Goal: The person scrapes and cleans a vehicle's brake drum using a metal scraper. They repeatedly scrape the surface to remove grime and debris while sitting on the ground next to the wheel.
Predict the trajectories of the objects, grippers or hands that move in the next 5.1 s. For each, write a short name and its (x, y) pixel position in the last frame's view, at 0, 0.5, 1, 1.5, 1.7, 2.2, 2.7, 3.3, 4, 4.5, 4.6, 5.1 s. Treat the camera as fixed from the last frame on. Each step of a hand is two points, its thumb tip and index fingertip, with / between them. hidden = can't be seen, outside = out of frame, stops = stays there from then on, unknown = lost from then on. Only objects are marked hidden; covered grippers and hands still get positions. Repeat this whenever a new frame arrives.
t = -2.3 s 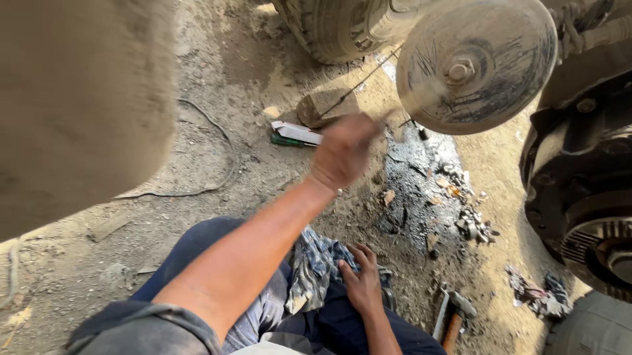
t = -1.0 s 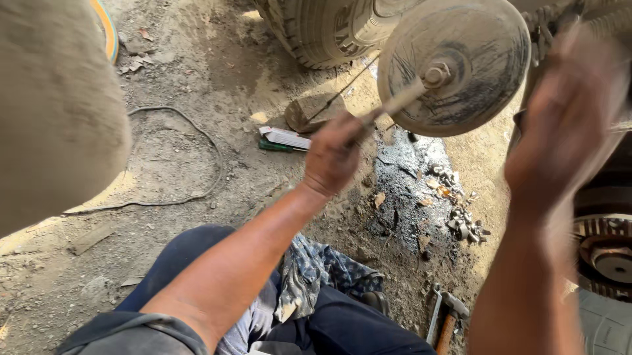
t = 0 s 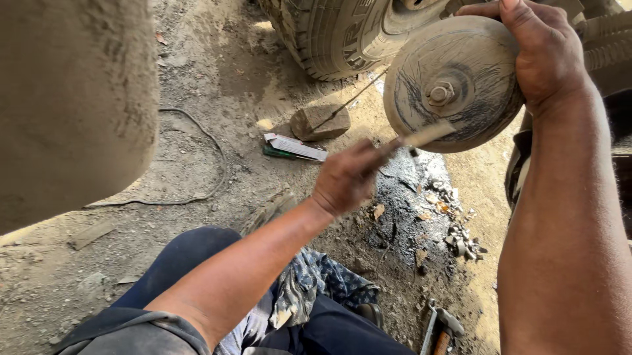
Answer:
metal scraper knife with dark handle: (407, 142) (393, 130) (378, 104) (379, 100) (391, 117) (371, 104) (392, 131) (384, 109) (383, 115) (402, 127) (395, 115) (392, 94)
left hand: (379, 148)/(389, 140) (374, 142)/(386, 122) (367, 124)/(371, 105) (375, 119)/(380, 102) (374, 127)/(379, 112) (374, 124)/(373, 120) (379, 128)/(382, 119) (373, 120)/(372, 115) (385, 133)/(380, 134) (382, 134)/(380, 127) (379, 120)/(377, 114) (386, 104)/(389, 88)
right hand: outside/(474, 17) outside/(470, 11) (510, 10)/(502, 10) (501, 16)/(510, 7) (499, 17)/(504, 2) (500, 16)/(505, 6) (499, 9)/(511, 7) (503, 13)/outside (506, 8)/(513, 7) (512, 3)/(515, 4) (511, 2)/(513, 5) outside/(482, 16)

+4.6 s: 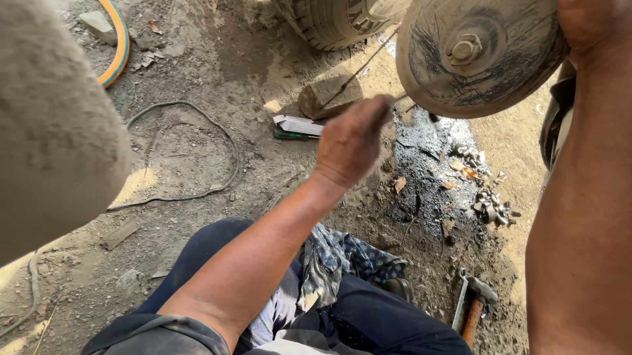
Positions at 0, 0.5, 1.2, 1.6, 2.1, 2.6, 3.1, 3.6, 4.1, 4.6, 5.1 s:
metal scraper knife with dark handle: (400, 98) (394, 76) (339, 40) outside outside outside (522, 1) outside (553, 9) (559, 21) (549, 104)
left hand: (383, 105)/(381, 98) (388, 88)/(391, 69) (343, 58)/(339, 55) (497, 3)/outside (481, 23)/(452, 57) (487, 71)/(468, 85) (482, 66)/(459, 83) (479, 70)/(471, 79) (478, 74)/(474, 81) (473, 69)/(469, 77) (475, 85)/(470, 93)
right hand: outside outside outside (550, 26)/(498, 1) outside outside outside outside outside/(577, 2) outside/(572, 7) (555, 138)/(564, 99)

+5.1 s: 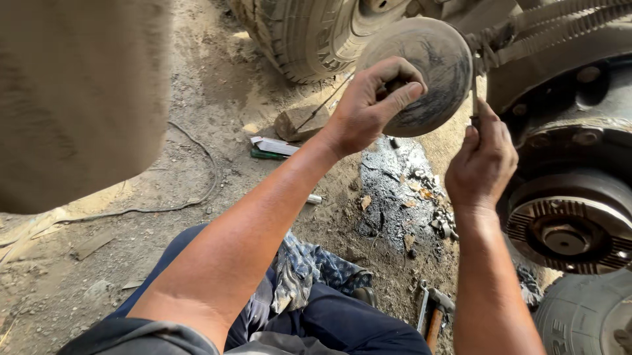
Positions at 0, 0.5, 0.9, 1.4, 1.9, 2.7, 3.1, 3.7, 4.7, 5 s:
metal scraper knife with dark handle: (475, 105) (470, 112) (465, 117) (459, 126) (467, 117) (464, 121) (451, 131) (458, 129) (445, 132) (442, 133)
left hand: (421, 88)/(420, 94) (444, 60)/(430, 72) (469, 53)/(449, 20) (494, 80)/(481, 20) (474, 44)/(440, 21) (474, 39)/(444, 22) (474, 41)/(446, 22) (477, 45)/(446, 22) (477, 49)/(447, 19) (479, 50)/(450, 19)
right hand: (482, 127)/(483, 101) (465, 135)/(474, 109) (457, 142)/(465, 117) (450, 143)/(465, 122) (463, 133)/(468, 112) (461, 138)/(467, 120) (443, 150)/(447, 132) (453, 145)/(456, 126) (439, 150)/(444, 132) (435, 151)/(441, 134)

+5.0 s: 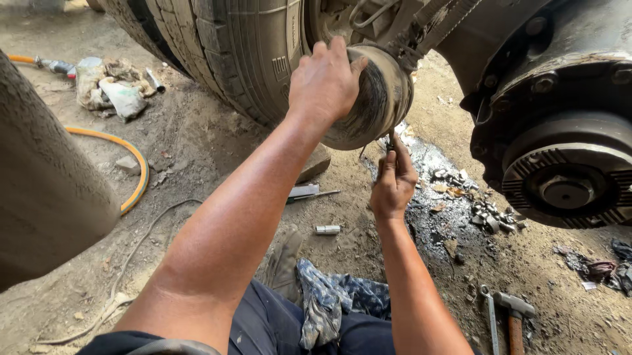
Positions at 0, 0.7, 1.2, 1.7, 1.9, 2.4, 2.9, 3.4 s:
right hand: (392, 153)/(394, 135) (394, 149)/(394, 131) (388, 153)/(393, 134) (387, 155)/(386, 138) (393, 150)/(382, 144) (389, 142)/(376, 154) (385, 145)/(371, 156) (385, 146)/(371, 159)

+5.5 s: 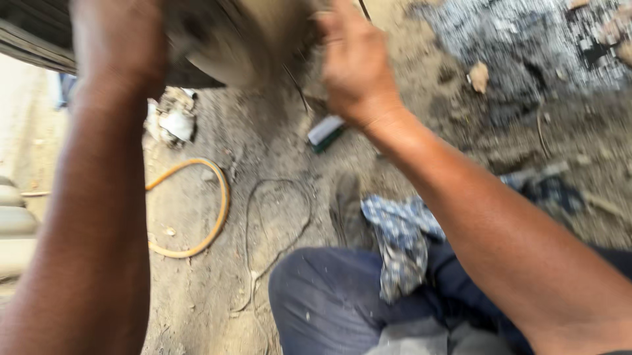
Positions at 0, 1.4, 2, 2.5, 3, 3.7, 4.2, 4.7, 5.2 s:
metal scraper knife with dark handle: (318, 8) (284, 29) (299, 13) outside (276, 29) (271, 37) (292, 15) (258, 38) (285, 31)
right hand: (325, 19)/(319, 28) (305, 39)/(307, 42) (309, 32)/(307, 48) (307, 28)/(295, 30) (298, 34)/(298, 44) (292, 44)/(292, 53) (294, 41)/(292, 56) (283, 39)/(284, 48) (288, 53)/(286, 55)

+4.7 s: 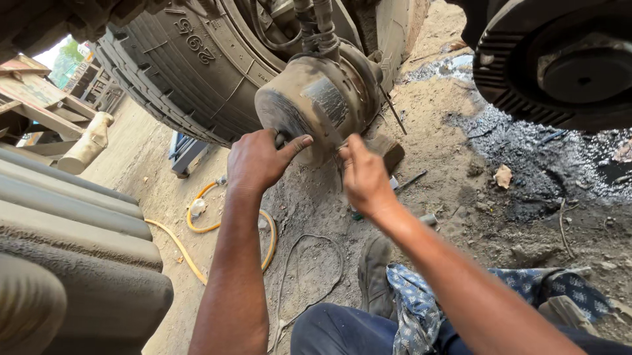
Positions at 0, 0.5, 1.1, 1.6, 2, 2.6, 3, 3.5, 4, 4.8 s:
metal scraper knife with dark handle: (338, 140) (358, 134) (359, 139) (355, 139) (350, 141) (347, 139) (339, 147) (371, 117) (341, 139) (338, 126)
right hand: (354, 142)/(355, 146) (358, 148)/(357, 148) (361, 151)/(358, 151) (358, 146)/(356, 146) (354, 142)/(352, 149) (359, 146)/(356, 150) (359, 150)/(355, 156) (365, 138)/(361, 144) (345, 144)/(346, 139) (362, 137)/(348, 104)

